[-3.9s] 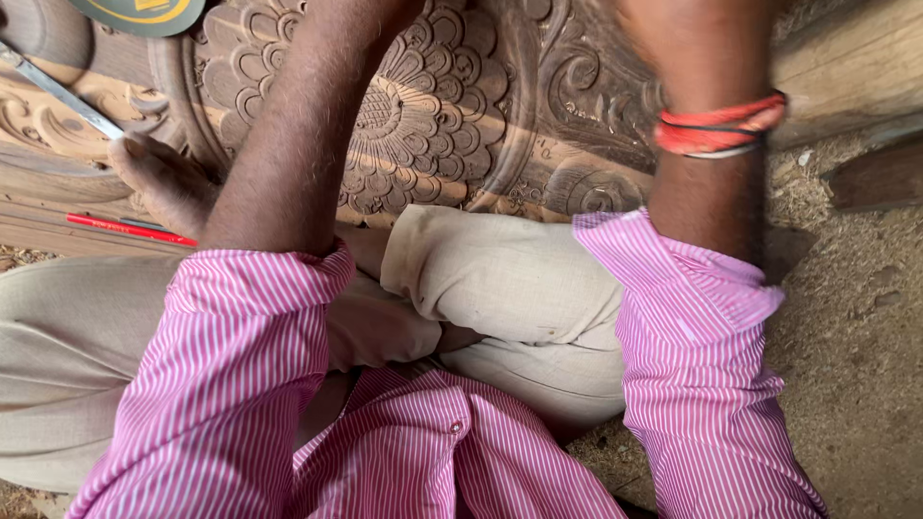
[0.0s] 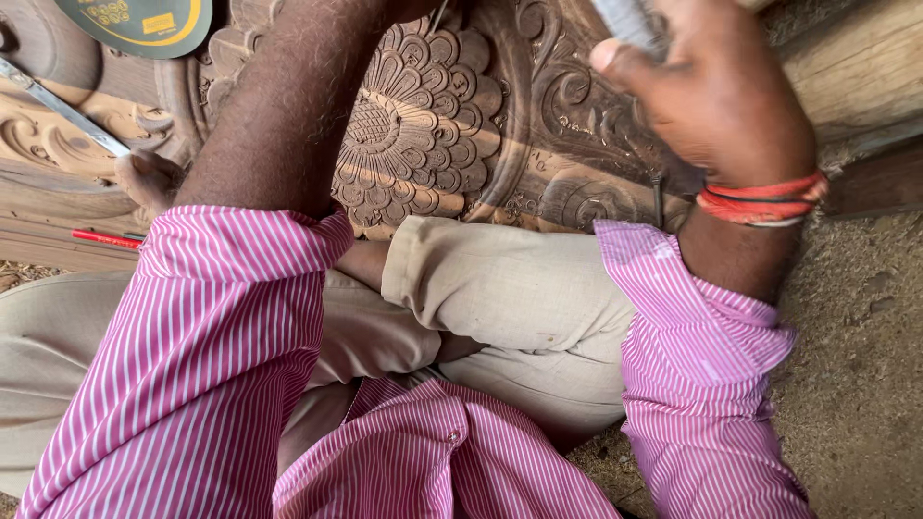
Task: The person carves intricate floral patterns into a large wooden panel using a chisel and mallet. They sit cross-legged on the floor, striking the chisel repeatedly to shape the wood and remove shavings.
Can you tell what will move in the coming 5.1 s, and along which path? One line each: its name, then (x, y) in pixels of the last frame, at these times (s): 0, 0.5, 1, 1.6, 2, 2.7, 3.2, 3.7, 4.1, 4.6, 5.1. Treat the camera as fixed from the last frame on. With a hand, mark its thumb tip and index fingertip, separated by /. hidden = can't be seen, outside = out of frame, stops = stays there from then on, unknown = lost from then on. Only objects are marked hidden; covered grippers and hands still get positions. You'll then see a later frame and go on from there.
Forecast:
dark wooden mallet stick: (630, 22) (666, 40) (666, 52) (594, 110) (579, 117) (567, 151) (573, 157) (586, 138) (604, 119) (665, 95) (671, 81)
thin metal chisel: hidden hidden hidden outside (281, 119) (262, 192) (242, 219) (254, 172) (300, 132) (359, 95) (521, 0)
right hand: (620, 57)/(640, 9) (624, 19)/outside (630, 48)/outside (567, 140)/(575, 100) (547, 154)/(554, 135) (546, 170)/(547, 168) (553, 169)/(553, 166) (579, 144)/(567, 151) (616, 108)/(581, 123) (635, 121)/(637, 99) (641, 95)/(634, 75)

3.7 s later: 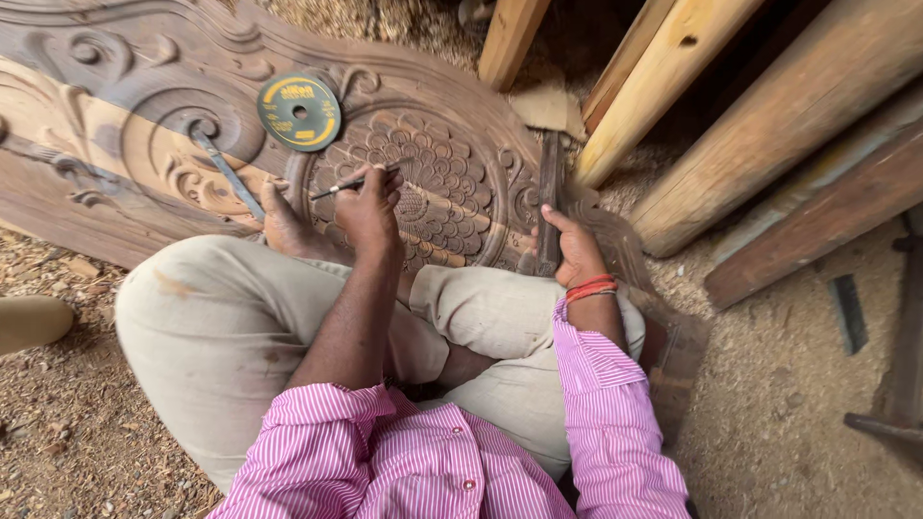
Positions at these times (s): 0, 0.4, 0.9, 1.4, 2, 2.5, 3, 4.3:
dark wooden mallet stick: (549, 202) (558, 181) (583, 155) (588, 154) (586, 152) (561, 145) (574, 150) (577, 156)
thin metal chisel: (358, 180) (386, 167) (426, 148) (512, 128) (523, 161) (522, 152) (466, 110) (496, 171)
left hand: (377, 167)/(372, 165) (402, 160)/(389, 155) (439, 146)/(423, 130) (495, 132)/(497, 125) (481, 139)/(492, 146) (496, 139)/(507, 145) (472, 115)/(472, 115) (477, 185)/(470, 174)
right hand: (545, 203)/(539, 213) (563, 172)/(545, 186) (570, 165)/(571, 160) (572, 155)/(570, 154) (563, 155)/(569, 150) (545, 167)/(563, 153) (554, 160)/(560, 152) (557, 165)/(561, 163)

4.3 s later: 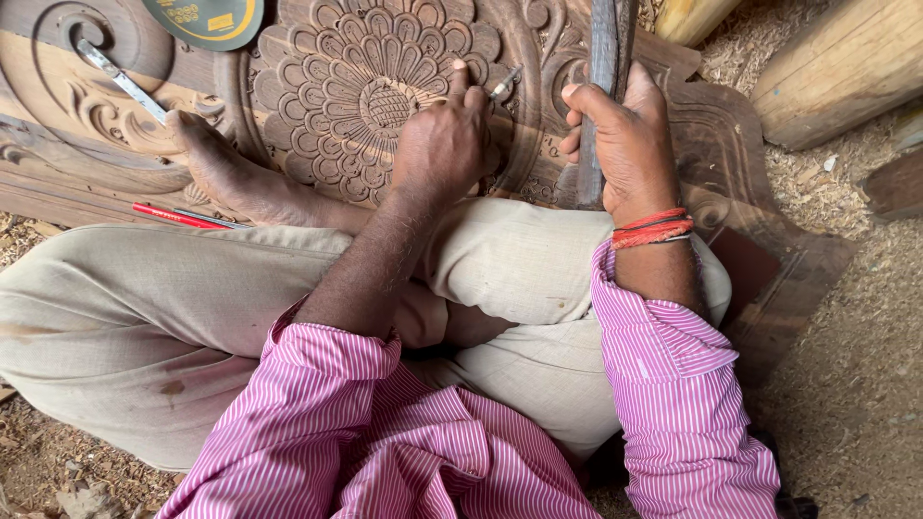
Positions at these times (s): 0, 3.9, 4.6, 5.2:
dark wooden mallet stick: (607, 65) outside (525, 8) (532, 7)
thin metal chisel: (498, 91) (422, 22) (337, 25) (323, 27)
left hand: (472, 119)/(462, 101) outside (344, 8)/outside (331, 9)/outside
right hand: (573, 89)/(584, 78) outside (521, 54)/(538, 42) (514, 52)/(542, 40)

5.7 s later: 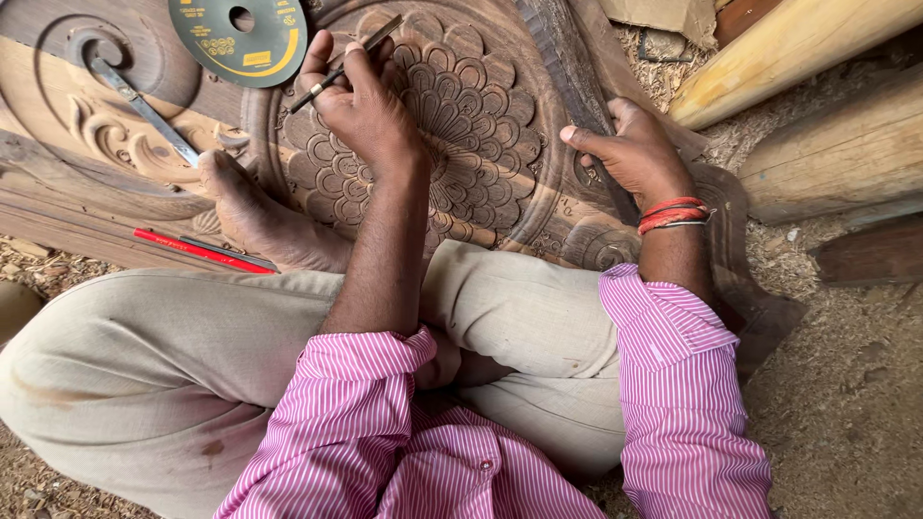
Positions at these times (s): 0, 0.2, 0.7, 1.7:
thin metal chisel: (343, 65) (365, 82) (275, 88) (380, 75)
left hand: (351, 52)/(330, 37) (366, 61)/(355, 40) (291, 55)/(263, 43) (393, 62)/(375, 46)
right hand: (559, 131)/(587, 111) (561, 132)/(588, 113) (567, 144)/(600, 113) (558, 139)/(606, 107)

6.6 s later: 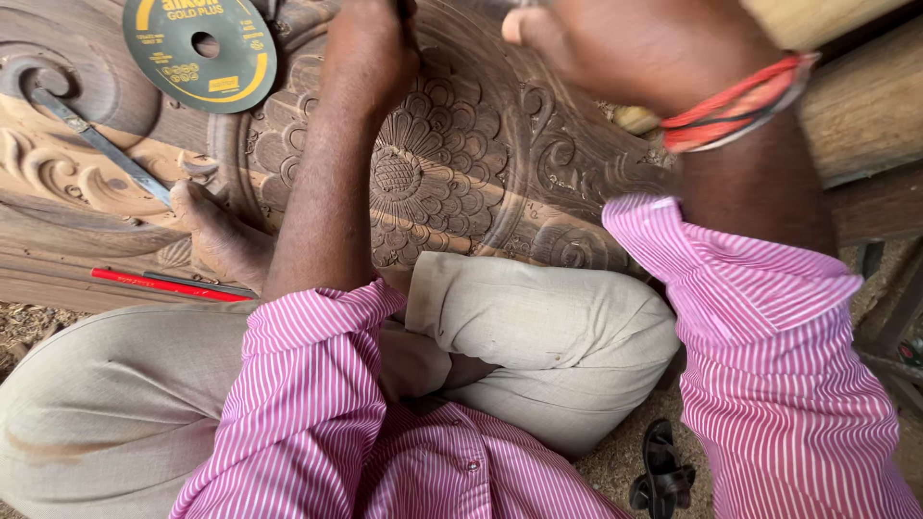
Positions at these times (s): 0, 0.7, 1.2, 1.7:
dark wooden mallet stick: hidden (539, 12) (561, 16) (584, 19)
left hand: (396, 24)/(397, 13) (398, 20)/(410, 14) (412, 11)/(408, 12) (427, 11)/(414, 16)
right hand: (524, 30)/(556, 22) (560, 45)/(593, 38) unknown

